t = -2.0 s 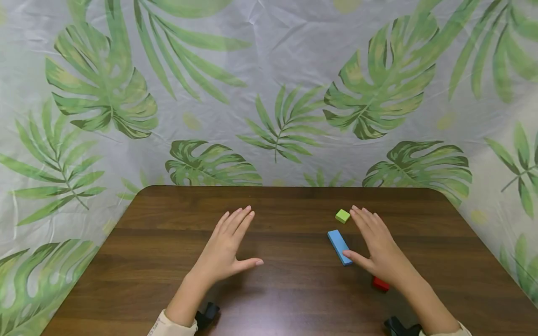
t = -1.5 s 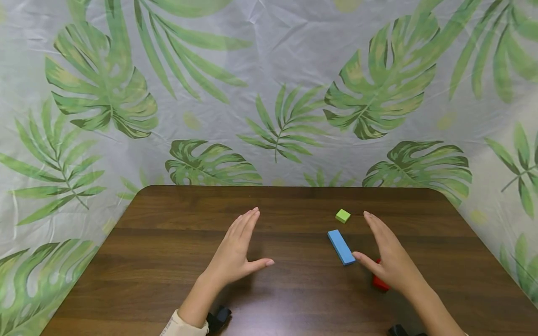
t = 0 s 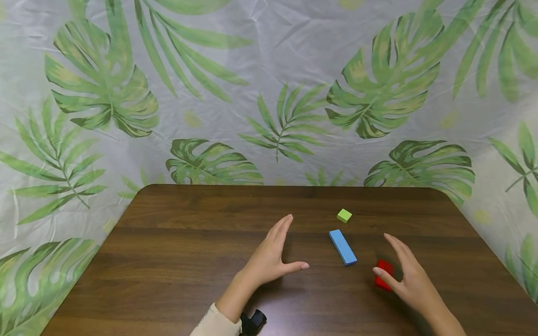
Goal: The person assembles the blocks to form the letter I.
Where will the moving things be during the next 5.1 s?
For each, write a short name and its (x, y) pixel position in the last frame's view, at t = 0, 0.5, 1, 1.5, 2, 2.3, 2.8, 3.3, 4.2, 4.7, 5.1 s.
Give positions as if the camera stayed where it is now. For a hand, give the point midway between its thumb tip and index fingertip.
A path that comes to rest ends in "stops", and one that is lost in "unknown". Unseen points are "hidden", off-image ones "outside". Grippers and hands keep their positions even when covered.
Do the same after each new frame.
long blue block: (343, 247) (343, 247) (343, 247) (343, 247) (343, 247) (343, 247) (344, 246) (344, 248) (331, 245) (322, 247) (313, 248)
right hand: (381, 251) (382, 259) (384, 267) (383, 270) stops

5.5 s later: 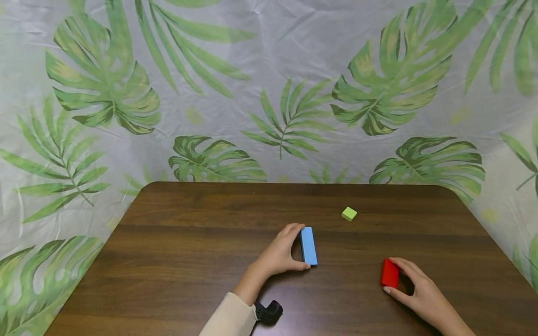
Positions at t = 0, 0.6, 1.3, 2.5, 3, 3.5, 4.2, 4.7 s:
red rectangular block: (390, 274) (390, 274) (390, 274) (389, 273) (387, 270) (376, 261) (354, 252) (338, 257)
left hand: (310, 243) (304, 243) (300, 244) (299, 243) unknown
right hand: (387, 271) (387, 271) (387, 270) (390, 270) (388, 269) (378, 260) (356, 252) (340, 256)

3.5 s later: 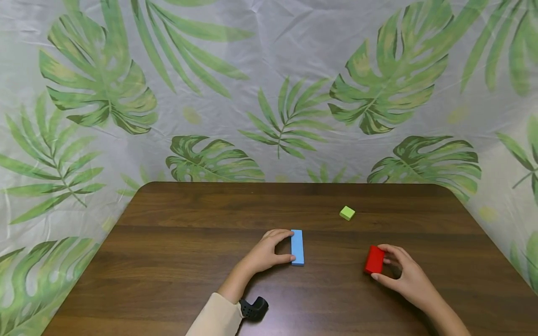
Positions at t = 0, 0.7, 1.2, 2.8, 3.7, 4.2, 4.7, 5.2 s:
red rectangular block: (374, 260) (352, 251) (336, 256) (305, 276) (301, 283) (300, 280) stops
right hand: (376, 259) (354, 251) (339, 255) (307, 274) (304, 283) (304, 281) stops

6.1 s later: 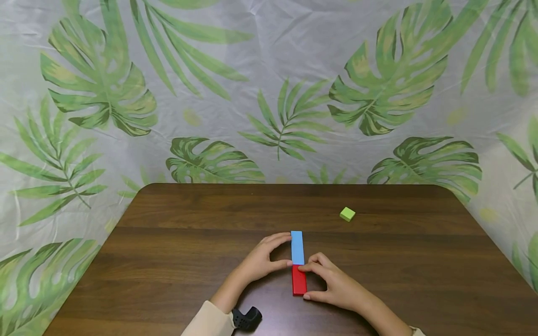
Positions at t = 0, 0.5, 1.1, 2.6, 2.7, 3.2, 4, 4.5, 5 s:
right hand: (304, 281) (304, 280) (305, 270) (326, 221) (330, 218) (345, 209) (351, 210) stops

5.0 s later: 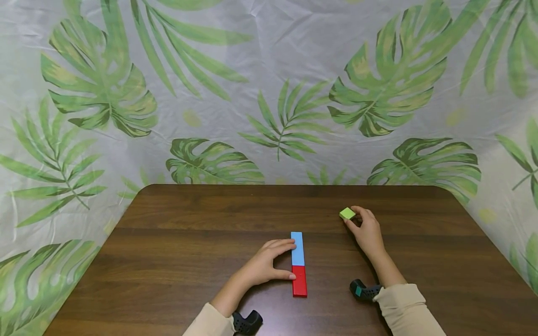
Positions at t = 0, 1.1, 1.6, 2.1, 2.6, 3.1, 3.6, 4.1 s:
small green square block: (347, 214) (336, 210) (326, 211) (317, 212) (309, 214) (301, 217) (297, 220) (296, 222)
right hand: (351, 213) (339, 210) (330, 210) (321, 211) (313, 213) (306, 216) (302, 218) (300, 220)

